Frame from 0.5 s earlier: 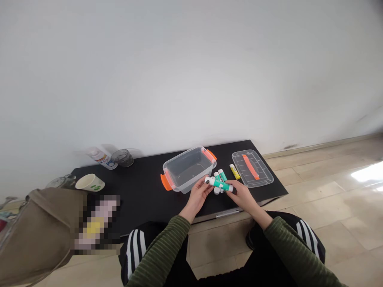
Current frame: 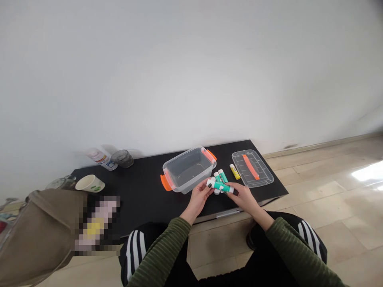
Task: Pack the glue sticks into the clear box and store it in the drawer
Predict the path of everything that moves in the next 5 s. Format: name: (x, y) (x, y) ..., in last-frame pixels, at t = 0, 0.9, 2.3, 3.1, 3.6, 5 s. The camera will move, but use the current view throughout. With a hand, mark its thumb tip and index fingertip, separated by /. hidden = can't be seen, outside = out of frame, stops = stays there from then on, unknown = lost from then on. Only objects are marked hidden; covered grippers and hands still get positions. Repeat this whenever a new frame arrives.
green and white glue stick: (222, 187) (232, 178) stops
green and white glue stick: (223, 176) (223, 176) (223, 176) (223, 189) (222, 192) (225, 179)
white glue stick cap: (210, 183) (226, 170) stops
white glue stick cap: (217, 191) (217, 191) (212, 191) (209, 183) (211, 185) (220, 172)
left hand: (211, 185)/(210, 179) (218, 198)/(220, 188) (213, 195)/(214, 192) (210, 183)/(209, 183) (213, 186)/(212, 185) (210, 193)/(214, 188)
right hand: (229, 193)/(225, 185) (233, 183)/(234, 183) (226, 182)/(227, 182) (226, 196)/(223, 190) (225, 200)/(221, 194) (236, 171)/(236, 172)

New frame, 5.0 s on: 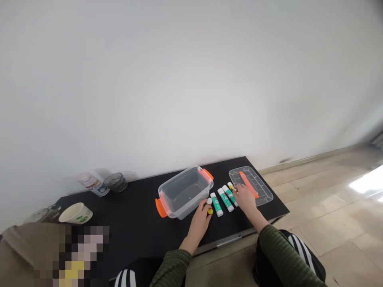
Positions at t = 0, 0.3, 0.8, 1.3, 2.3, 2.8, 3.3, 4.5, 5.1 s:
green and white glue stick: (217, 205) (217, 205) (217, 205) (217, 205) (217, 205) (217, 205) (217, 205) (211, 207) (219, 219)
yellow glue stick: (232, 188) (232, 189) (231, 190) (218, 208) (220, 213) (236, 192) (235, 196) stops
white glue stick cap: (209, 201) (209, 201) (209, 201) (209, 201) (209, 201) (209, 202) (208, 209) (206, 205) (208, 205)
yellow glue stick cap: (210, 211) (210, 212) (210, 213) (207, 206) (211, 208) (233, 186) (232, 190) stops
left hand: (209, 216)/(213, 211) (208, 218)/(213, 212) (209, 218)/(212, 213) (208, 206)/(206, 205) (213, 210)/(212, 207) (206, 210)/(210, 199) (209, 215)/(211, 208) (208, 203)/(206, 204) (210, 205)/(210, 202)
right hand: (235, 190)/(235, 190) (237, 191)/(237, 191) (235, 194)/(235, 193) (223, 214)/(218, 209) (224, 221)/(218, 216) (238, 198)/(239, 195) (238, 200)/(240, 199) (217, 209)/(220, 207) (223, 220)/(223, 215)

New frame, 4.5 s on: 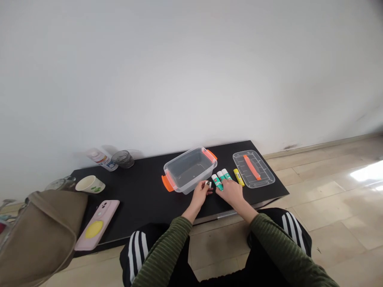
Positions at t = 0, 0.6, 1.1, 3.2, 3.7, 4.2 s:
clear plastic box with orange latches: (190, 170) (190, 170) (190, 170) (195, 189) stops
green and white glue stick: (218, 183) (224, 193) (223, 194) hidden (175, 217) (174, 213)
white glue stick cap: (208, 183) (211, 183) (213, 186) hidden (179, 198) (178, 196)
left hand: (210, 182)/(209, 183) (213, 183)/(212, 181) (216, 186)/(216, 182) (174, 203)/(164, 190) (173, 200)/(165, 188) (171, 199)/(166, 186)
right hand: (219, 187)/(222, 186) (224, 197)/(224, 193) (223, 199)/(222, 196) unknown

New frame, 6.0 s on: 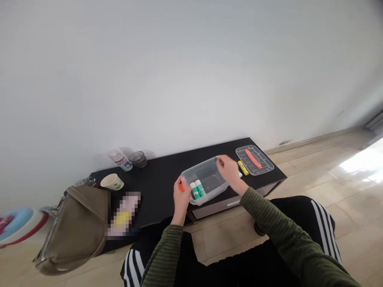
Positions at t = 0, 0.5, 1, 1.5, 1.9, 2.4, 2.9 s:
green and white glue stick: (240, 174) (232, 167) (231, 158) (206, 180) (206, 185) stops
white glue stick cap: (230, 164) (230, 164) (229, 150) (202, 177) stops
right hand: (218, 161)/(214, 159) (235, 173)/(236, 172) (233, 164)/(232, 163) (210, 185)/(212, 183) (212, 191)/(210, 189) (237, 154)/(234, 152) (242, 169)/(242, 166)

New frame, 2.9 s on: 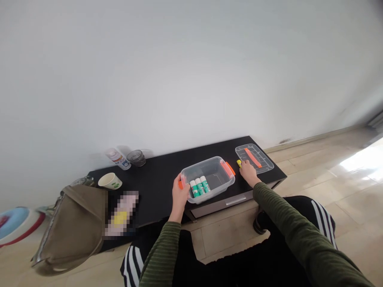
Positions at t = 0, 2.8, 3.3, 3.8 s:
clear plastic box with orange latches: (208, 179) (220, 168) stops
clear lid with orange handle: (254, 158) (229, 158) (219, 164) (218, 166)
green and white glue stick: (205, 185) (219, 169) (218, 168) (218, 171)
green and white glue stick: (200, 187) (211, 176) stops
green and white glue stick: (194, 189) (207, 178) stops
yellow glue stick: (240, 163) (229, 166) stops
left hand: (188, 184)/(182, 174) (196, 166)/(195, 162) (199, 167)/(196, 162) unknown
right hand: (242, 168)/(242, 165) (246, 149)/(246, 150) (233, 149)/(231, 149) (231, 152)/(231, 151)

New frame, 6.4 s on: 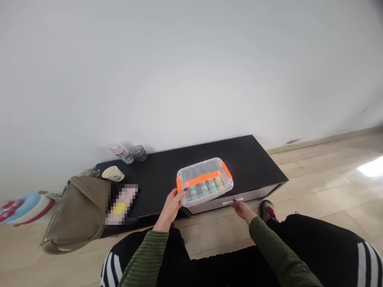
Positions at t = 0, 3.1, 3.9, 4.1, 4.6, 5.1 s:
left hand: (187, 189)/(185, 190) (206, 238)/(210, 235) (204, 226)/(197, 199) (207, 222)/(203, 207) (213, 243)/(211, 233) (209, 237)/(212, 223)
right hand: (232, 201)/(235, 201) (226, 204)/(230, 205) (253, 206)/(246, 185) (238, 203)/(236, 198) (233, 193)/(232, 195) (235, 209)/(236, 211)

